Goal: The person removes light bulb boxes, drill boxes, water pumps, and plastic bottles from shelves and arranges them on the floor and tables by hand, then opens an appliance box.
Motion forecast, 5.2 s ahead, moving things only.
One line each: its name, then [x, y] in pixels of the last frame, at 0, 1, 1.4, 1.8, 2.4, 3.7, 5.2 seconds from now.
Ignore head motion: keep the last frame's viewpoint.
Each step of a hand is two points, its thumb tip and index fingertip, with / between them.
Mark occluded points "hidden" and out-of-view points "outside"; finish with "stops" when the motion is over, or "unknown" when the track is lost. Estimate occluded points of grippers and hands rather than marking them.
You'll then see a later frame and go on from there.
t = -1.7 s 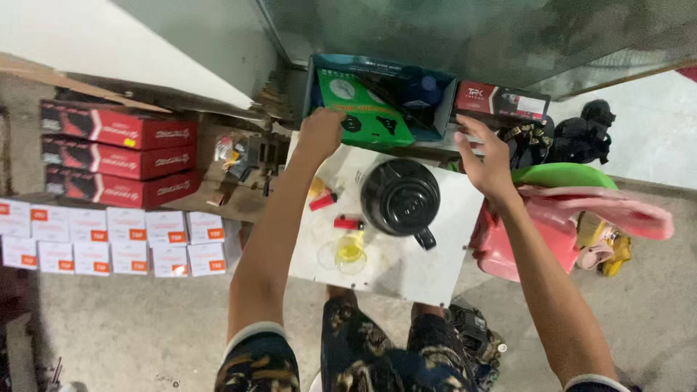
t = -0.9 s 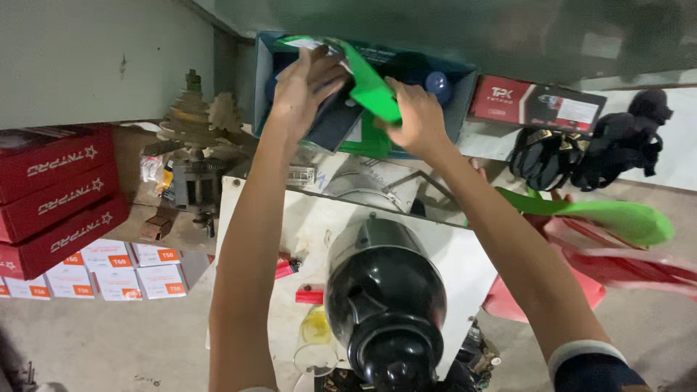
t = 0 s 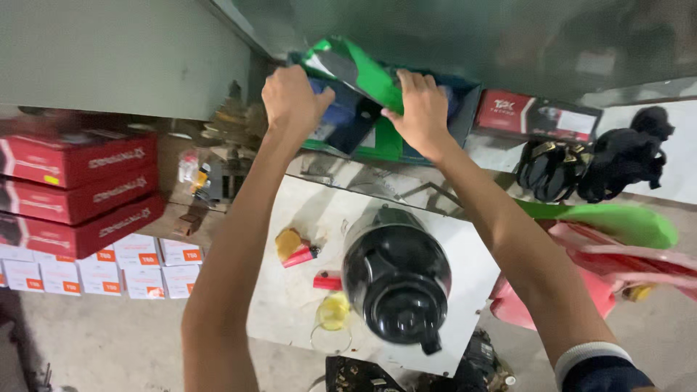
large blue plastic bottle: [325, 102] hidden outside outside outside [389, 366] [389, 366]
green brush cutter blade package: [357, 74] hidden hidden hidden hidden hidden [360, 151]

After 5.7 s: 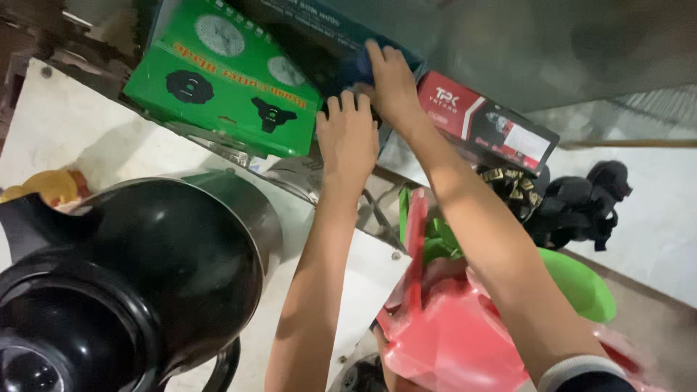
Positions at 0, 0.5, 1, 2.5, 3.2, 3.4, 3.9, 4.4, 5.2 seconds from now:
small blue plastic bottle: [359, 65] [374, 88] outside [300, 369] [298, 358] stops
left hand: [376, 126]/[361, 98] [368, 129]/[360, 86] [498, 348]/[374, 322] [317, 360]/[303, 358] outside outside outside unknown
right hand: [363, 88]/[370, 42] [382, 96]/[403, 63] outside outside outside outside outside unknown

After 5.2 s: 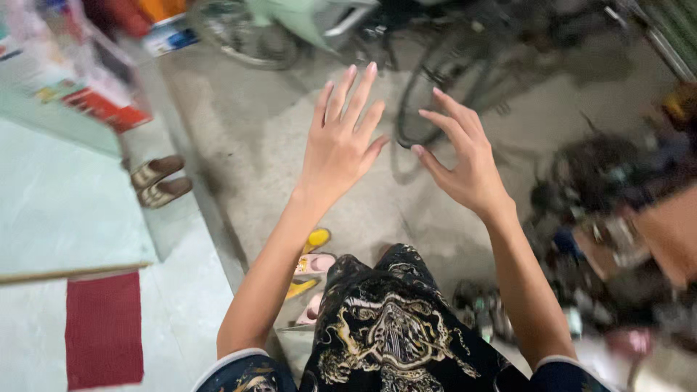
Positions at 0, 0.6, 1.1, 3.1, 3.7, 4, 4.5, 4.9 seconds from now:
white electric kettle box: hidden hidden hidden outside [146, 115] [345, 123] [363, 129] [474, 155]
left hand: [381, 142]/[380, 104] [223, 49]/[208, 47] outside outside [124, 131]/[134, 134] [344, 134]/[350, 133] [361, 137]/[367, 136] [475, 161]/[478, 160]
right hand: [417, 152]/[422, 112] [236, 32]/outside outside outside [64, 85]/[32, 95] [283, 140]/[305, 145] [308, 129]/[320, 153] [453, 192]/[472, 204]

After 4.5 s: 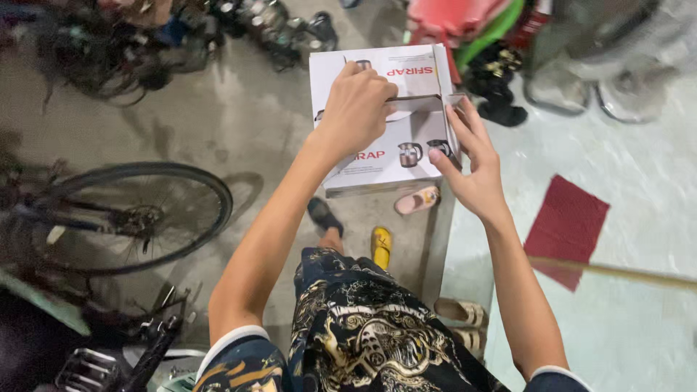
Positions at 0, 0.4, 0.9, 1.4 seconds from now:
white electric kettle box: [383, 118] [279, 50] outside [175, 4]
left hand: [392, 111]/[386, 108] [284, 44]/[280, 43] outside [177, 14]/[179, 9]
right hand: [435, 154]/[449, 113] [334, 26]/[329, 3] outside outside

